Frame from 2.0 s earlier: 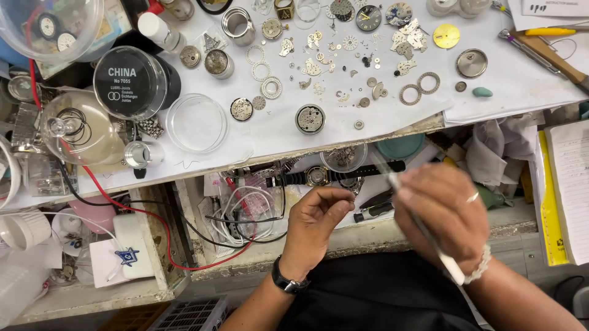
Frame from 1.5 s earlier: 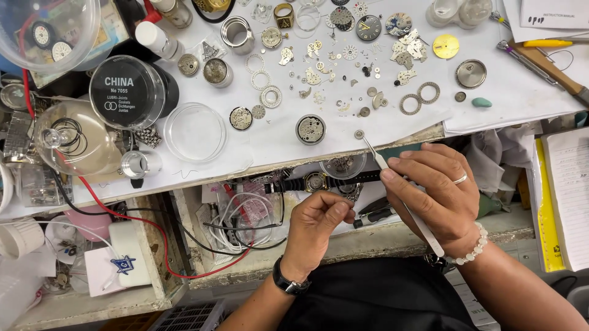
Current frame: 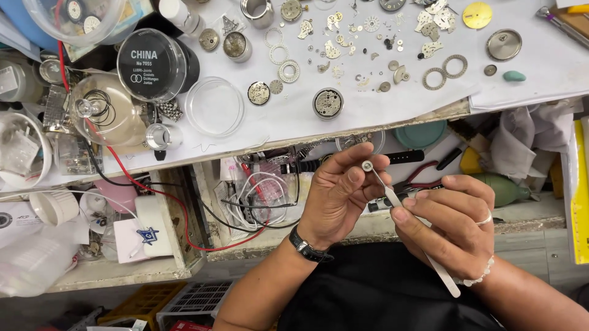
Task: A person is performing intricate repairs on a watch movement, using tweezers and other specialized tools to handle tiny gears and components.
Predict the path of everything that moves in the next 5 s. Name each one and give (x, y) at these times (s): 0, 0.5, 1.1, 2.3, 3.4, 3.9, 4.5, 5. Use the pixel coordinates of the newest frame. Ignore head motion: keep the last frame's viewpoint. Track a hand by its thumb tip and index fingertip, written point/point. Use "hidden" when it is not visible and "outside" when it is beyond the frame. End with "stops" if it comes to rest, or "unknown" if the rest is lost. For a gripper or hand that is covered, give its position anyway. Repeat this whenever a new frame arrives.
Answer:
steel tweezers: (416, 232) (488, 157) (584, 58) (553, 61) stops
small round watch barrel: (367, 166) (347, 164) (350, 175) (351, 177) (350, 178) (352, 181) (360, 181) hidden
precision screwdriver with yellow band: outside outside outside hidden hidden hidden (556, 91) (586, 58)
left hand: (358, 176)/(370, 149) (339, 167)/(350, 158) (344, 178)/(351, 169) (345, 180)/(352, 168) (343, 181)/(353, 171) (346, 183)/(355, 174) (354, 183)/(362, 175) (512, 154)/(503, 170)
right hand: (402, 209)/(397, 214) outside/(583, 180) (562, 80)/(577, 59) outside outside outside (524, 97)/(530, 87) (566, 56)/(571, 57)

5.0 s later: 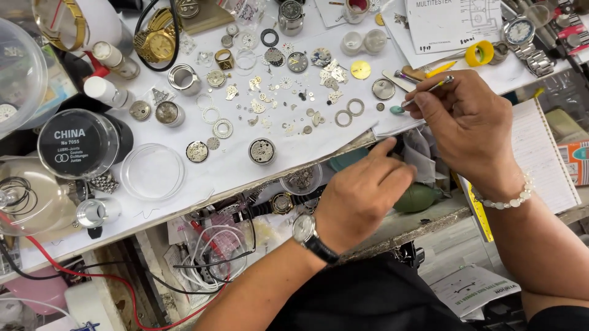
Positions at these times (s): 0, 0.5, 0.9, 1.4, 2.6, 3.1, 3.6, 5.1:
small round watch barrel: hidden hidden hidden (320, 194) (307, 187) stops
precision screwdriver with yellow band: (431, 90) (420, 98) (434, 90) (426, 58) (355, 183) (337, 196) (336, 196) (376, 39)
left hand: (406, 163)/(404, 175) (399, 134)/(404, 156) (404, 135)/(404, 162) (315, 198)/(321, 188) (302, 191)/(309, 180) (300, 189)/(310, 180) (301, 189)/(310, 179) (303, 195)/(307, 182)
right hand: (419, 90)/(422, 90) (406, 98)/(418, 98) (423, 84)/(437, 87) (406, 55)/(416, 50) (355, 189)/(351, 174) (334, 197)/(332, 190) (331, 198)/(331, 189) (372, 38)/(372, 34)

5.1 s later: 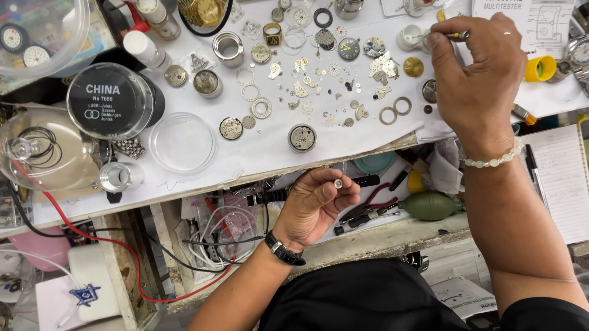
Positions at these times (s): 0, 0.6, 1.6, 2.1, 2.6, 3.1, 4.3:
precision screwdriver with yellow band: (444, 36) (388, 205) (376, 205) (413, 188) (450, 38) (444, 36) (378, 198)
right hand: (437, 34)/(439, 30) (389, 214)/(385, 197) (370, 212)/(370, 198) (409, 185)/(411, 172) (447, 28)/(442, 30) (439, 32)/(438, 33) (377, 202)/(372, 191)

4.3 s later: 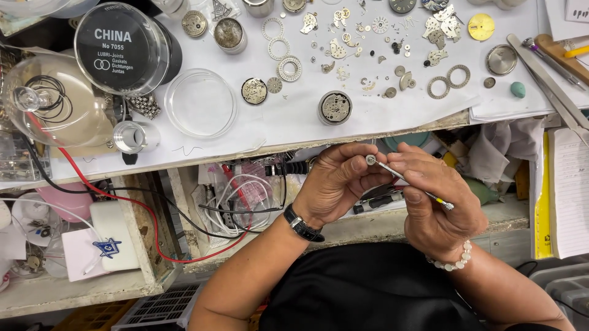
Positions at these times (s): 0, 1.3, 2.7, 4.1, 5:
precision screwdriver with yellow band: (414, 185) (544, 136) (415, 183) outside hidden
right hand: (412, 190)/(408, 176) (521, 118)/(532, 104) (413, 191)/(410, 177) outside (541, 103)/(560, 65)

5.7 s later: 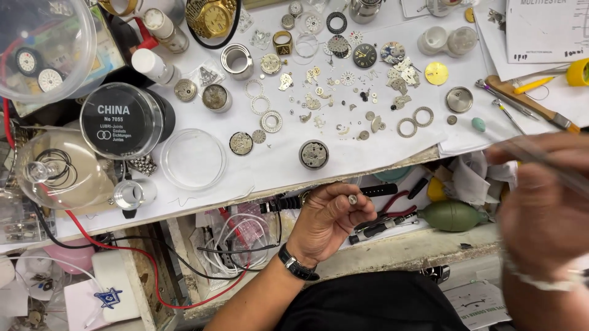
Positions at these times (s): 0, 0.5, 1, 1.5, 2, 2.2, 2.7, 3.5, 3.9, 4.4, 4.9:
steel tweezers: (545, 163) (420, 192) (448, 213) (405, 214) (409, 222) (428, 216) (442, 231) (392, 188) (393, 194) (426, 275) (432, 292)
small round watch barrel: (352, 199) (358, 209) (304, 239) (292, 233) (293, 171) (358, 181) (367, 170) (381, 155) stops
clear plastic cup of small watch parts: hidden hidden (339, 186) (339, 186) (339, 186) (339, 186) (339, 186) (339, 186) (340, 184) (346, 245) (352, 265)
left hand: (346, 204)/(357, 191) (351, 210)/(361, 200) (300, 244)/(309, 234) (296, 243)/(284, 231) (299, 177)/(292, 173) (372, 191)/(363, 187) (391, 155)/(393, 157) (338, 214)/(307, 192) (350, 194)/(328, 177) (367, 253)/(328, 218) (379, 261)/(329, 241)
right hand: (530, 165)/(542, 159) (410, 196)/(416, 180) (435, 213)/(431, 193) (378, 206)/(381, 195) (387, 216)/(390, 209) (416, 214)/(424, 204) (423, 226)/(431, 215) (377, 184)/(376, 179) (377, 188)/(379, 182) (400, 255)/(403, 252) (401, 276)/(401, 268)

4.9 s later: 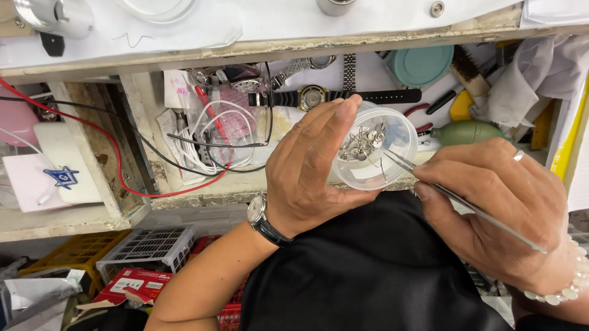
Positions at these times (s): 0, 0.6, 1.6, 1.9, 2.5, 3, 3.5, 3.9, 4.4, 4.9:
steel tweezers: (463, 200) (459, 191) (486, 174) (474, 183) (465, 176) (471, 184) (463, 170) (474, 162) (457, 153) (437, 160)
clear plastic cup of small watch parts: (374, 148) (375, 146) (385, 141) (382, 139) (384, 138) (386, 136) (388, 136) (387, 131) (375, 119) (380, 123)
left hand: (396, 161)/(345, 113) (398, 167)/(350, 109) (405, 180)/(358, 100) (403, 179)/(353, 98) (404, 177)/(357, 95) (407, 177)/(359, 94) (409, 176)/(362, 96) (402, 172)/(360, 85) (375, 156)/(369, 79) (382, 162)/(371, 80)
right hand: (422, 180)/(425, 171) (419, 171)/(419, 162) (444, 175)/(454, 152) (423, 175)/(421, 156) (419, 159)/(416, 154) (424, 167)/(427, 155) (418, 156)/(419, 144) (427, 143)/(432, 139) (416, 149)/(418, 138) (403, 152)/(400, 141)

